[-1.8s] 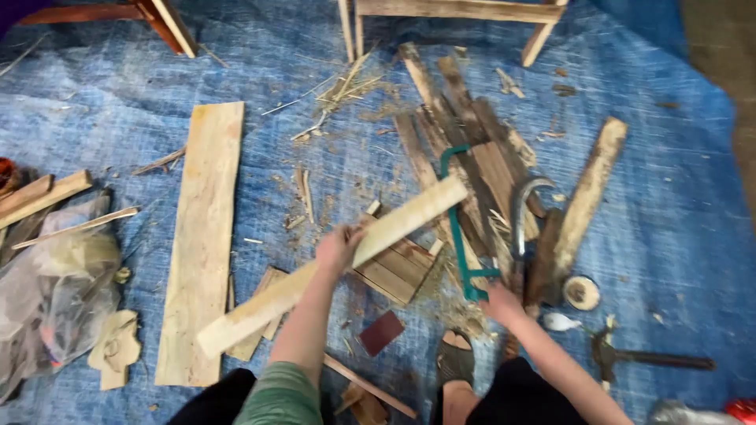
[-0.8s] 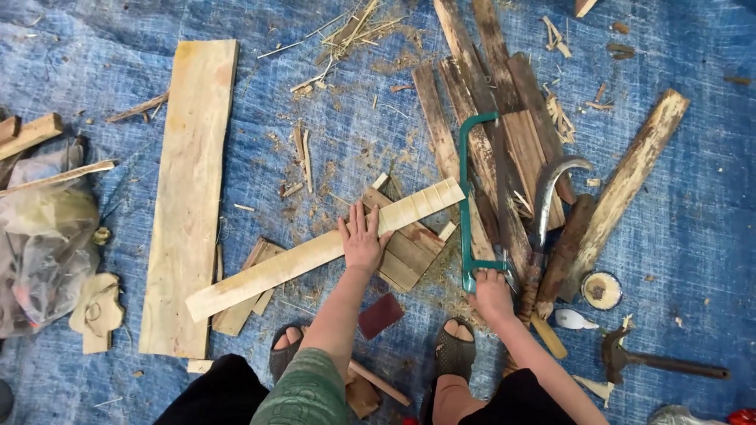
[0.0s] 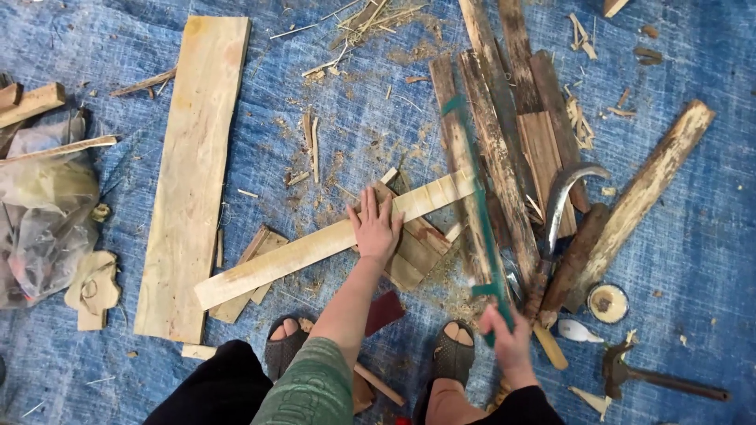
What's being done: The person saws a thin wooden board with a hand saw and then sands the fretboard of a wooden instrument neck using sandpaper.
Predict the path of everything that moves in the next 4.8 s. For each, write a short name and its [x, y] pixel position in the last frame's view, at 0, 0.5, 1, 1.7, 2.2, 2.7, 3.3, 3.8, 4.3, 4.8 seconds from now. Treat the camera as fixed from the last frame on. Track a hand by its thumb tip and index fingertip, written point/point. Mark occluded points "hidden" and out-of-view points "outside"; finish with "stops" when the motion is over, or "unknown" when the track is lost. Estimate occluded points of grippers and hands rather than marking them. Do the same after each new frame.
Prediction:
green hacksaw: [482, 218] [434, 220] [404, 225] [419, 239] [418, 243] [417, 251] [422, 242] [414, 246] [406, 251] [425, 243]
left hand: [403, 213]/[386, 194] [379, 196]/[360, 190] [369, 197]/[363, 191] [370, 200]/[360, 198] [368, 203]/[363, 205] [368, 201]/[364, 206] [369, 201]/[364, 204] [375, 201]/[365, 199] stops
right hand: [490, 311]/[486, 323] [461, 316]/[458, 318] [440, 311]/[441, 323] [448, 330]/[448, 338] [442, 337]/[442, 342] [445, 344]/[442, 347] [449, 335]/[448, 339] [442, 340]/[445, 344] [437, 339]/[441, 350] [452, 341]/[451, 351]

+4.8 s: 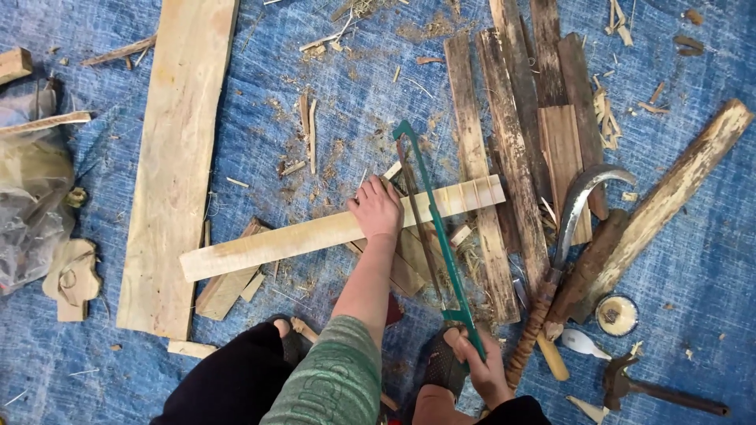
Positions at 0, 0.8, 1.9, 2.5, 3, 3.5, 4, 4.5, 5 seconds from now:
green hacksaw: [439, 234] [435, 244] [432, 242] [423, 244] [422, 219] [465, 230] [444, 229] [440, 229] [431, 213]
right hand: [462, 339]/[460, 348] [459, 349]/[457, 354] [447, 346]/[445, 346] [441, 339]/[447, 351] [439, 313]/[442, 326] [473, 341]/[468, 350] [459, 335]/[456, 340] [456, 333]/[453, 337] [450, 315]/[449, 323]

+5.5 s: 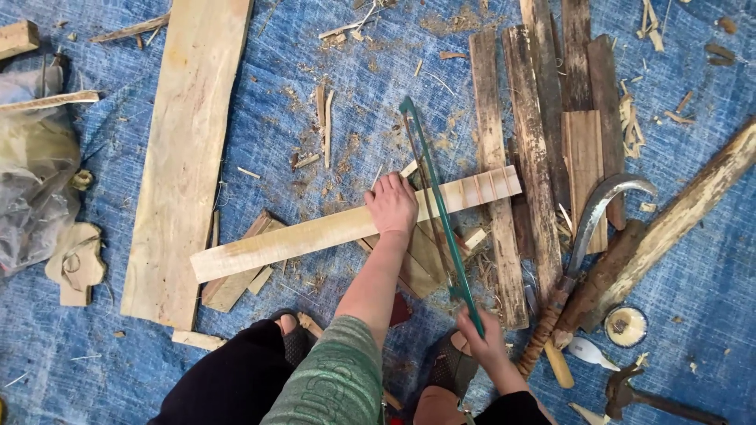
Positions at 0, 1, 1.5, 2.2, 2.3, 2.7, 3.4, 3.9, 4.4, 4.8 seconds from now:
green hacksaw: [443, 215] [440, 221] [441, 223] [434, 205] [446, 244] [443, 239] [422, 192] [424, 192] [430, 214] [468, 272]
right hand: [460, 319]/[457, 324] [461, 320]/[461, 326] [461, 324]/[458, 323] [453, 306]/[456, 322] [465, 347]/[460, 344] [470, 337]/[471, 345] [447, 285]/[455, 307] [447, 286]/[449, 296] [453, 310]/[458, 320] [486, 380]/[490, 389]

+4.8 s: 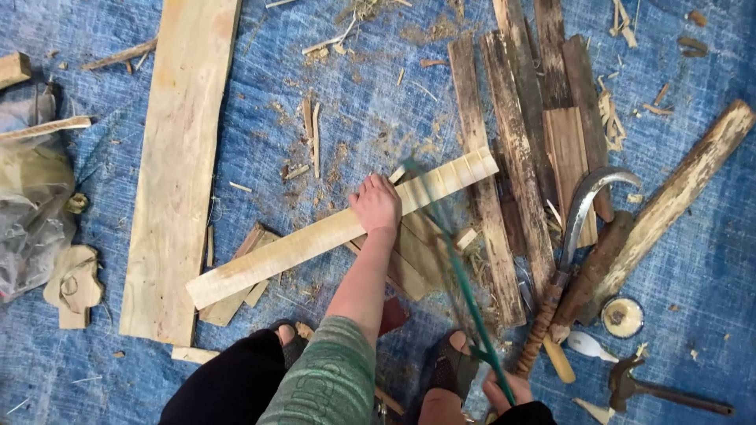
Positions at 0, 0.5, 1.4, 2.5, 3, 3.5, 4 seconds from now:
green hacksaw: [461, 274] [443, 240] [436, 245] [430, 241] [442, 235] [428, 234] [430, 226]
right hand: [484, 381]/[489, 390] [469, 345]/[470, 354] [468, 342]/[468, 348] [459, 343]/[458, 345] [463, 338]/[462, 345] [458, 334]/[457, 337] [458, 324]/[458, 330]

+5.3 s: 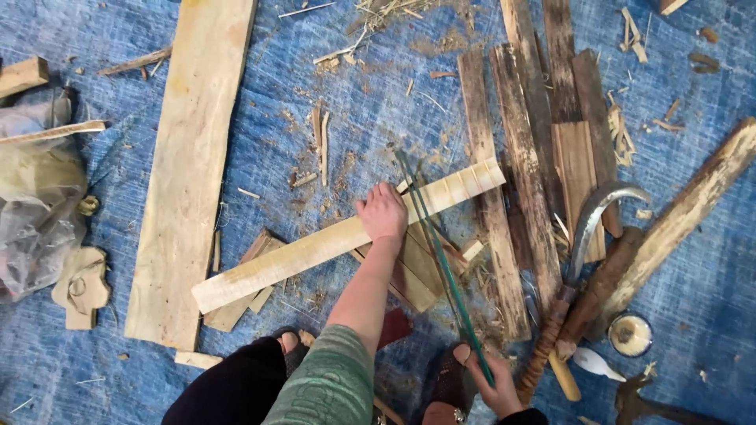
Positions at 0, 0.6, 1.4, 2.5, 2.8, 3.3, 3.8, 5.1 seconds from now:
pale wooden fretboard: [351, 234] [353, 235] [355, 227] [410, 147] [397, 198] [396, 209] [444, 215] [488, 226]
green hacksaw: [445, 267] [445, 267] [529, 259] hidden hidden hidden hidden hidden
dark red sandpaper with white back: [396, 326] [396, 326] [396, 326] [396, 326] [396, 326] [394, 305] [493, 321] [452, 397]
left hand: [392, 188]/[388, 194] [395, 189]/[391, 196] [404, 184]/[398, 181] [422, 171]/[392, 156] [401, 237]/[384, 201] [381, 233]/[392, 201] [411, 241]/[440, 203] [455, 255]/[471, 237]
right hand: [470, 361]/[469, 370] [473, 362]/[473, 372] [510, 355]/[515, 356] outside [371, 307]/[372, 286] [400, 298]/[403, 282] [488, 277]/[489, 271] [488, 324]/[482, 300]

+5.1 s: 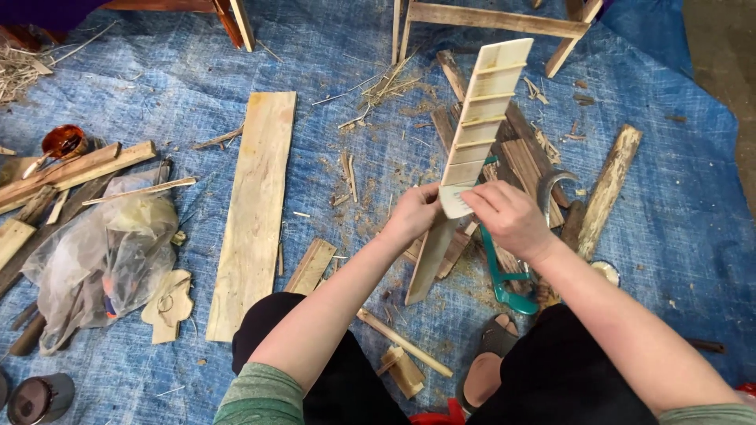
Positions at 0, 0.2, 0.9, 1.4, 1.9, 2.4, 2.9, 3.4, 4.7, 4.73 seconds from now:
dark red sandpaper with white back: [457, 201] [435, 203] [466, 200] [456, 203] [441, 203] [447, 204] [473, 192] [472, 185] [457, 208] [459, 208]
left hand: [447, 201]/[454, 192] [450, 207]/[453, 190] [448, 204]/[456, 202] [444, 208]/[452, 198] [443, 209]/[449, 193] [444, 208]/[450, 193] [447, 210]/[451, 208] [451, 212]/[450, 212] [447, 214]/[454, 199] [447, 214]/[454, 199]
right hand: [472, 199]/[465, 192] [450, 209]/[447, 198] [476, 196]/[470, 189] [468, 200]/[463, 193] [459, 197]/[453, 190] [461, 196]/[455, 189] [489, 188]/[483, 176] [485, 186]/[478, 174] [464, 206]/[466, 198] [466, 206]/[469, 198]

